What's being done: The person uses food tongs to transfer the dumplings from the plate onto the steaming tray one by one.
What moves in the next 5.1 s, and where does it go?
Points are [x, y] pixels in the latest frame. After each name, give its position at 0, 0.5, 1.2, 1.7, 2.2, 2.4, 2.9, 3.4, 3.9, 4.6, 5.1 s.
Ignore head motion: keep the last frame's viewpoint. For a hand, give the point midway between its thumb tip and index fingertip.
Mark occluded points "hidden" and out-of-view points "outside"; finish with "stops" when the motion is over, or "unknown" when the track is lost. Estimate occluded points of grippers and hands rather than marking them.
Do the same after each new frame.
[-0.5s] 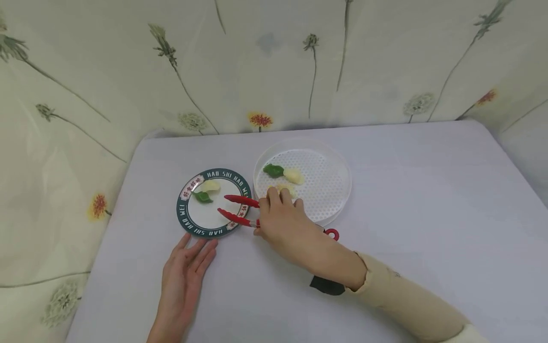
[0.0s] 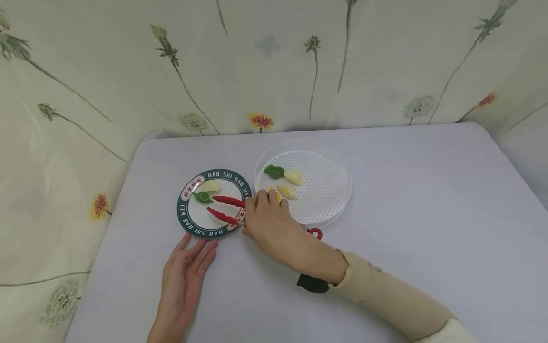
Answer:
red food tongs: [255, 217] [247, 215] [239, 211] [241, 213] [246, 217] [249, 217] [274, 212] [292, 208] [292, 208] [337, 190] [341, 187]
green dumpling: [203, 197] [203, 197] [203, 197] [204, 198] [208, 202] [211, 203] [233, 192] [246, 185] [244, 184] [294, 161] [302, 161]
right hand: [261, 219] [254, 213] [246, 209] [246, 210] [253, 214] [257, 216] [279, 212] [293, 210] [295, 210] [338, 191] [343, 190]

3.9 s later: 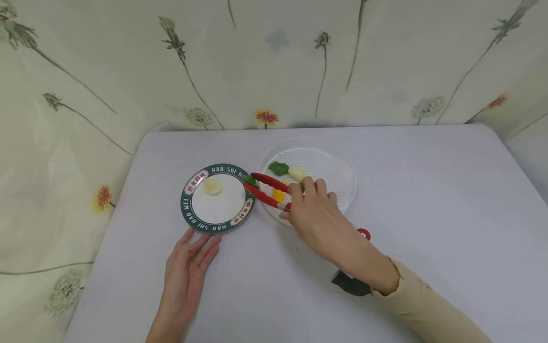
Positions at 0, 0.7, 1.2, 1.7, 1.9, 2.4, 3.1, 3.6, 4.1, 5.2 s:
red food tongs: [296, 205] [343, 188] [346, 185] [345, 187] [343, 187] [335, 189] [292, 200] [262, 205] [252, 200] [259, 199]
green dumpling: [249, 179] [300, 158] [307, 158] [301, 163] stops
right hand: [300, 206] [344, 189] [348, 188] [346, 190] [344, 190] [335, 190] [293, 201] [266, 205] [255, 201] [263, 199]

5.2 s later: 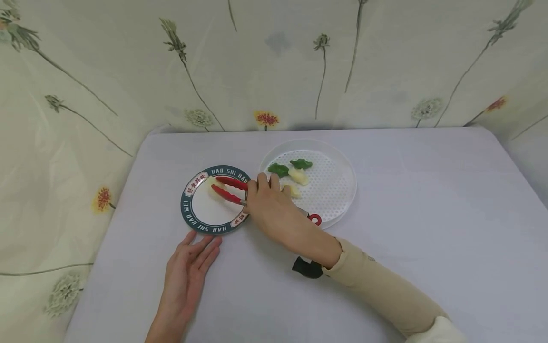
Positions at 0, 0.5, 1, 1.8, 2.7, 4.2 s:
red food tongs: [259, 199] [280, 201] [318, 198] [368, 214] [362, 214] [266, 233]
pale cream dumpling: [212, 183] [232, 178] [265, 169] [313, 185] [316, 190] [316, 190]
right hand: [263, 200] [283, 199] [319, 198] [364, 213] [358, 214] [266, 227]

